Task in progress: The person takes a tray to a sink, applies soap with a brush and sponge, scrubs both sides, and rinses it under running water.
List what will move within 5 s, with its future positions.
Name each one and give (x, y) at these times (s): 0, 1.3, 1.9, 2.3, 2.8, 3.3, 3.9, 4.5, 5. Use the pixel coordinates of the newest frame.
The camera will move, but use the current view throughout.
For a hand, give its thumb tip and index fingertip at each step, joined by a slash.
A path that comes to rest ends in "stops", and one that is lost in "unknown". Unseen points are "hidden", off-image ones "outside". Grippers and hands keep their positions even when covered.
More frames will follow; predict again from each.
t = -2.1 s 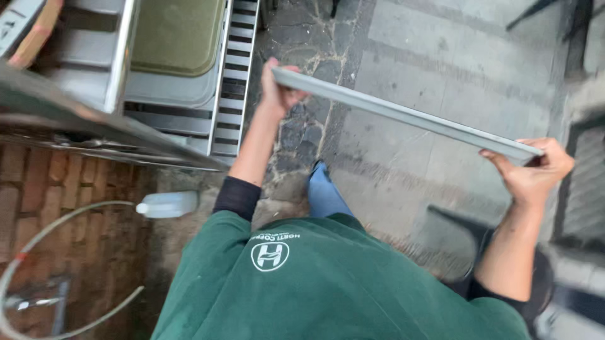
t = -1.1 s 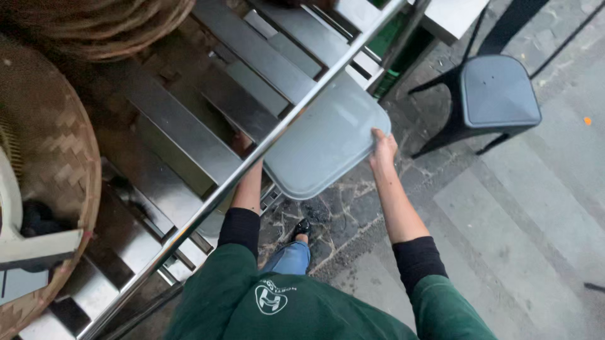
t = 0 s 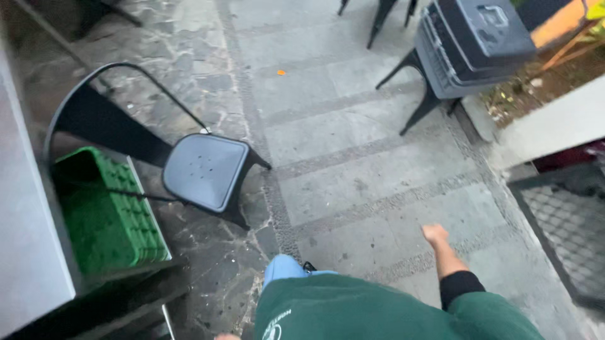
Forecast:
left hand: (212, 291)/(214, 298) (200, 320)/(210, 321) outside outside outside outside outside outside outside
right hand: (418, 221)/(427, 227) (278, 228)/(279, 227) (249, 310)/(246, 313) (222, 338)/outside outside/(167, 338) outside/(224, 329) outside (193, 337)/(194, 337) outside

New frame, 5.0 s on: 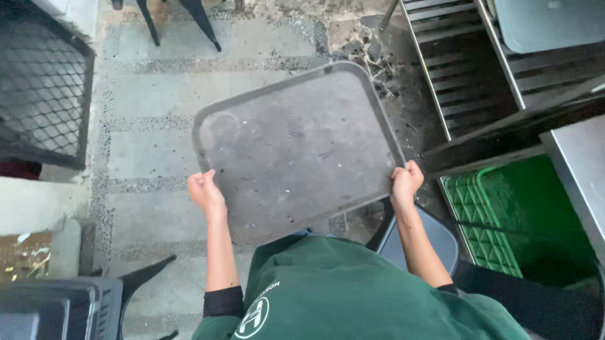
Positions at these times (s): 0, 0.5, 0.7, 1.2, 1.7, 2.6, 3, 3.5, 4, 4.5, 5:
dark brown tray: (300, 153) (300, 124) (338, 110) (326, 103) (348, 77) outside outside outside outside outside outside
left hand: (209, 173)/(205, 178) (212, 141)/(211, 148) (246, 118)/(242, 122) (225, 114)/(231, 119) (243, 76)/(244, 81) outside outside outside outside outside outside
right hand: (399, 174)/(403, 175) (405, 155)/(410, 157) (437, 153)/(442, 156) (432, 125)/(439, 128) (449, 115)/(454, 119) outside outside outside outside outside outside

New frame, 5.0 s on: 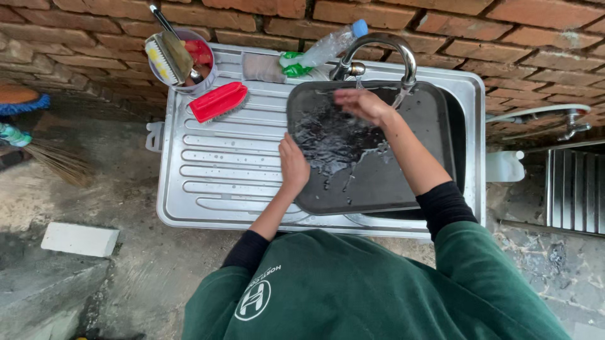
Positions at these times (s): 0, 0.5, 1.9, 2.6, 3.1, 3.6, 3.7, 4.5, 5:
dark brown tray: (369, 147) (378, 152) (369, 152) (400, 156) (441, 189) (427, 176) (427, 174) (335, 136) (319, 140)
left hand: (302, 160)/(285, 133) (305, 158)/(293, 132) (300, 149)/(304, 126) (317, 152)/(313, 142) (351, 159)/(349, 156) (335, 158)/(330, 147) (333, 162)/(330, 148) (255, 150)/(248, 138) (247, 150)/(238, 136)
right hand: (349, 97)/(340, 91) (357, 95)/(345, 95) (443, 167)/(446, 170) (496, 180)/(497, 186) (543, 225)/(550, 224) (525, 209)/(530, 212) (528, 205)/(532, 208) (427, 149)/(430, 151) (405, 153)/(407, 154)

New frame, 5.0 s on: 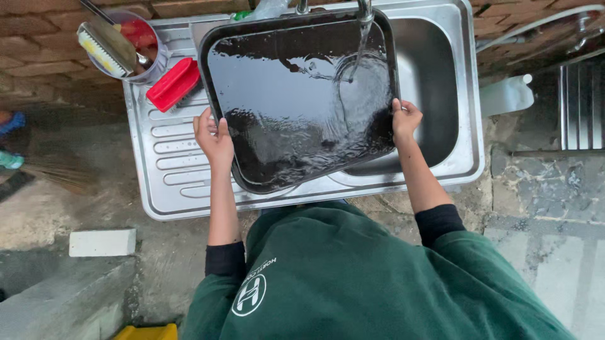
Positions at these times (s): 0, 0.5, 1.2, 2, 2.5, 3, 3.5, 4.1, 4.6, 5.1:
dark brown tray: (299, 99) (286, 104) (288, 127) (291, 115) (304, 118) (313, 119) (283, 128) (266, 129) stops
clear soap bottle with blue cap: (268, 8) (268, 8) (268, 8) (268, 8) (268, 8) (268, 8) (268, 8) outside (329, 85) (371, 89)
red scrub brush: (174, 85) (174, 85) (174, 85) (174, 85) (174, 85) (174, 85) (174, 85) (174, 85) (171, 71) (141, 90)
small chrome tap handle: (328, 22) (328, 22) (328, 22) (336, 12) (326, 4) stops
left hand: (224, 121)/(211, 108) (203, 122)/(190, 107) (193, 143)/(186, 132) (215, 138)/(214, 133) (215, 127)/(212, 131) (205, 130)/(210, 114) (195, 157)/(189, 147) (179, 161)/(163, 153) (152, 90)/(129, 69) (123, 116)/(108, 102)
right hand: (394, 99)/(397, 101) (378, 116)/(385, 119) (378, 121)/(384, 123) outside/(338, 7) (381, 94)/(379, 100) (395, 99)/(391, 90) (360, 104)/(364, 83) outside (328, 97)/(334, 68) (364, 82)/(372, 84)

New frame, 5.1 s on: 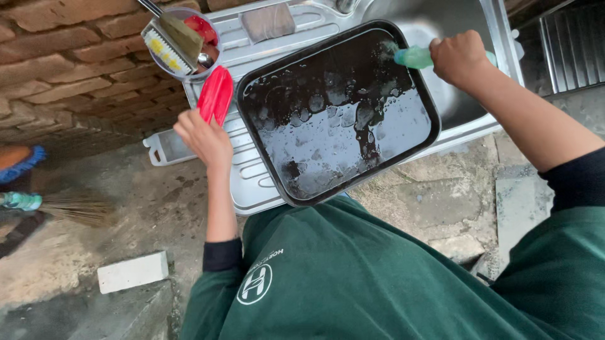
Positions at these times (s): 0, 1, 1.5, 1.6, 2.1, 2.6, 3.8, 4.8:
dark brown tray: (337, 112) (345, 111) (337, 100) (331, 99) stops
clear soap bottle with blue cap: (444, 59) (413, 69) (368, 96) (371, 87) (421, 111) (474, 144) (391, 59) outside
red scrub brush: (216, 96) (239, 151) (239, 151) (239, 150) (239, 142) (243, 142) (243, 143) (279, 95)
left hand: (213, 123)/(201, 110) (305, 209)/(294, 194) (297, 185)/(287, 180) (281, 167)/(276, 163) (249, 155)/(235, 150) (251, 149)/(241, 152) (246, 152)/(239, 153) (257, 127)/(253, 121)
right hand: (441, 52)/(445, 53) (414, 62)/(391, 55) (377, 93)/(378, 91) (381, 88)/(380, 83) (429, 109)/(437, 106) (479, 144)/(485, 141) (400, 76)/(411, 65) (275, 96)/(273, 77)

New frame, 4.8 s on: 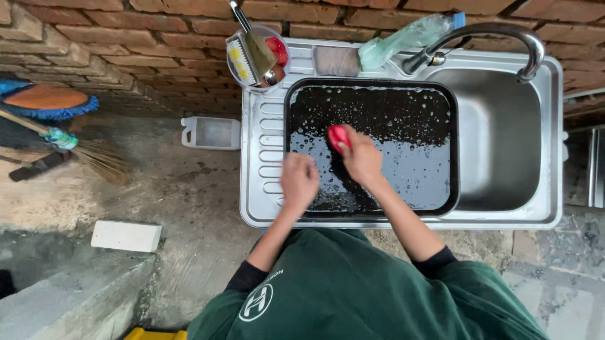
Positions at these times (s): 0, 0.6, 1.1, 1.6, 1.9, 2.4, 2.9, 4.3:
dark brown tray: (372, 148) (377, 154) (379, 152) (380, 150) (382, 151) (383, 146) (383, 143) (371, 145)
red scrub brush: (342, 144) (394, 92) (358, 86) (319, 101) (327, 91) (317, 139) (325, 82) (367, 134)
left hand: (312, 165)/(310, 158) (291, 147)/(280, 130) (292, 146)/(284, 130) (297, 149)/(291, 133) (295, 150)/(288, 135) (293, 147)/(286, 127) (292, 154)/(285, 130) (283, 142)/(278, 128)
right hand: (339, 144)/(344, 127) (369, 90)/(394, 98) (334, 90)/(360, 90) (292, 101)/(317, 100) (304, 88)/(331, 93) (295, 142)/(321, 138) (303, 85)/(331, 92) (364, 133)/(377, 140)

